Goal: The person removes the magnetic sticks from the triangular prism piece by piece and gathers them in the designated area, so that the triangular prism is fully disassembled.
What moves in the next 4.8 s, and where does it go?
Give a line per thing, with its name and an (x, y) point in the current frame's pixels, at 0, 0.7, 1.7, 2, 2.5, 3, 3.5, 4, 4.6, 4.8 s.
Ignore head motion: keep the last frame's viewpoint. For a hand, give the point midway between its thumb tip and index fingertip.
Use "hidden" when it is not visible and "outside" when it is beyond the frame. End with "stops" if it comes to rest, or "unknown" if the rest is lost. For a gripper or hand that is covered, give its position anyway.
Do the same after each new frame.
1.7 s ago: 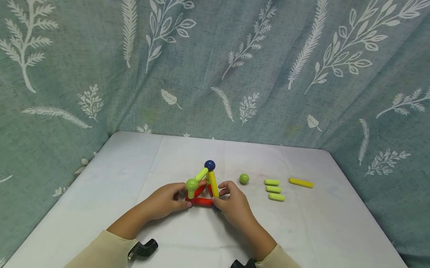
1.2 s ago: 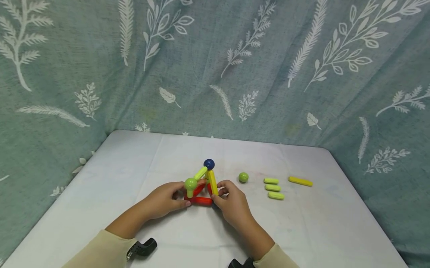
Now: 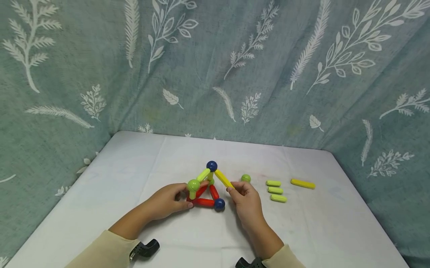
long yellow magnetic stick: (224, 180) (224, 185) (266, 182) (275, 181) (289, 184) (301, 187) (306, 189) stops
right hand: (221, 184) (222, 187) (263, 182) (273, 182) (288, 183) (299, 187) (308, 189) (308, 192) (304, 186) (285, 184)

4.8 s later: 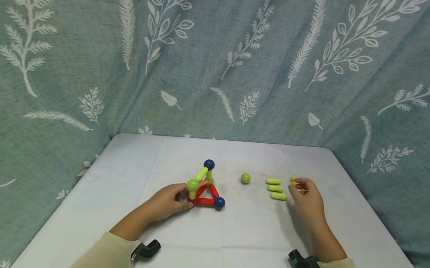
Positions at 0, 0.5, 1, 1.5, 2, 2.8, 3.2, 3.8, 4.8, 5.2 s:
blue magnetic ball: (220, 203) (220, 203) (220, 203) (219, 202) (219, 202) (221, 201) (226, 198) (245, 190) (255, 182) (257, 186)
right hand: (284, 183) (246, 189) (219, 198) (205, 202) (206, 201) (207, 202) (213, 197) (233, 188) (247, 180) (246, 177)

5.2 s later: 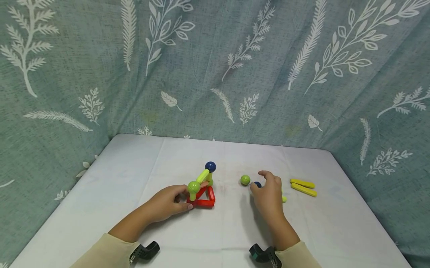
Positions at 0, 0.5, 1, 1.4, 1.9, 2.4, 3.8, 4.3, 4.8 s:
short red magnetic stick: (204, 203) (204, 203) (203, 205) (203, 203) (206, 207) (213, 204) (275, 173) (273, 177) (273, 177)
right hand: (246, 178) (205, 201) (201, 206) (200, 204) (200, 207) (207, 203) (269, 171) (269, 175) (270, 175)

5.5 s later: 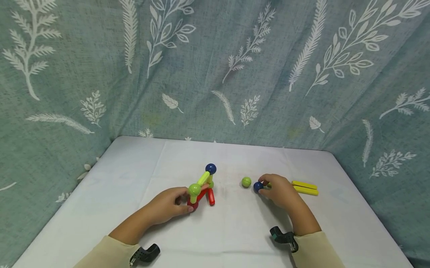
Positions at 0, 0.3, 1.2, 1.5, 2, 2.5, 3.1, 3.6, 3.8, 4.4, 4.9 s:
magnetic stick-and-ball structure: (202, 190) (202, 190) (201, 189) (201, 189) (201, 189) (200, 190) (195, 183) (190, 181) (189, 180) (194, 191) (195, 195)
short red magnetic stick: (211, 197) (211, 197) (211, 194) (218, 191) (218, 187) (224, 184) (218, 186) (218, 187) (219, 185) (223, 181) (236, 176)
blue magnetic ball: (211, 169) (211, 169) (211, 169) (211, 169) (211, 169) (212, 172) (201, 165) (190, 171) (190, 169) (207, 184) (212, 192)
short lime-green magnetic stick: (204, 179) (204, 179) (204, 179) (204, 179) (204, 179) (201, 180) (191, 170) (183, 172) (184, 170) (206, 196) (206, 203)
left hand: (186, 204) (186, 204) (186, 204) (186, 204) (187, 204) (181, 204) (183, 195) (175, 194) (172, 191) (173, 197) (177, 192)
right hand: (250, 186) (248, 182) (203, 198) (211, 192) (212, 188) (217, 184) (211, 186) (212, 186) (213, 185) (218, 181) (231, 176)

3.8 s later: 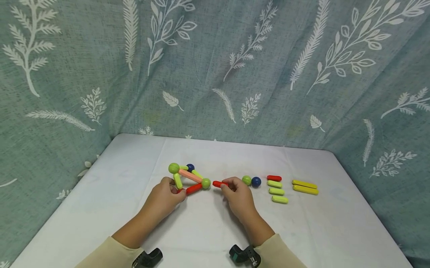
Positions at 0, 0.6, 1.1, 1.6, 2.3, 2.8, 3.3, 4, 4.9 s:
magnetic stick-and-ball structure: (189, 178) (194, 189) (196, 194) (197, 192) (197, 192) (197, 192) (198, 195) (197, 199) (197, 202)
short red magnetic stick: (219, 184) (224, 180) (236, 174) (255, 169) (274, 170) (273, 173) stops
blue magnetic ball: (190, 167) (208, 182) (212, 191) (213, 191) (215, 191) (215, 191) (217, 197) (217, 204) (218, 206)
short lime-green magnetic stick: (184, 168) (206, 194) (206, 202) (207, 201) (207, 200) (207, 200) (207, 206) (205, 211) (205, 214)
left hand: (172, 189) (174, 195) (177, 190) (176, 189) (177, 189) (177, 189) (179, 191) (178, 195) (178, 197)
right hand: (213, 184) (219, 180) (231, 174) (249, 168) (269, 168) (270, 172) (257, 169) (205, 205) (202, 210)

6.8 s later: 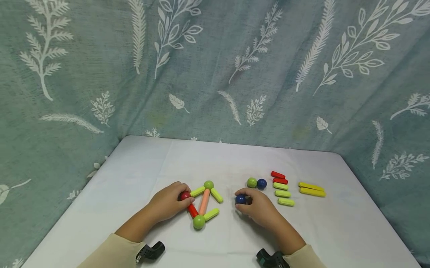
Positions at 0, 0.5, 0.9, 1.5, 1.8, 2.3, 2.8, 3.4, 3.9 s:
blue magnetic ball: (241, 200) (254, 193) stops
short lime-green magnetic stick: (211, 214) (211, 214) (211, 214) (211, 214) (212, 216) (212, 217) (213, 222) (216, 219) (232, 214)
right hand: (226, 200) (243, 192) (243, 191) (210, 210) (205, 217) (204, 217) (205, 222) (207, 218) (224, 214)

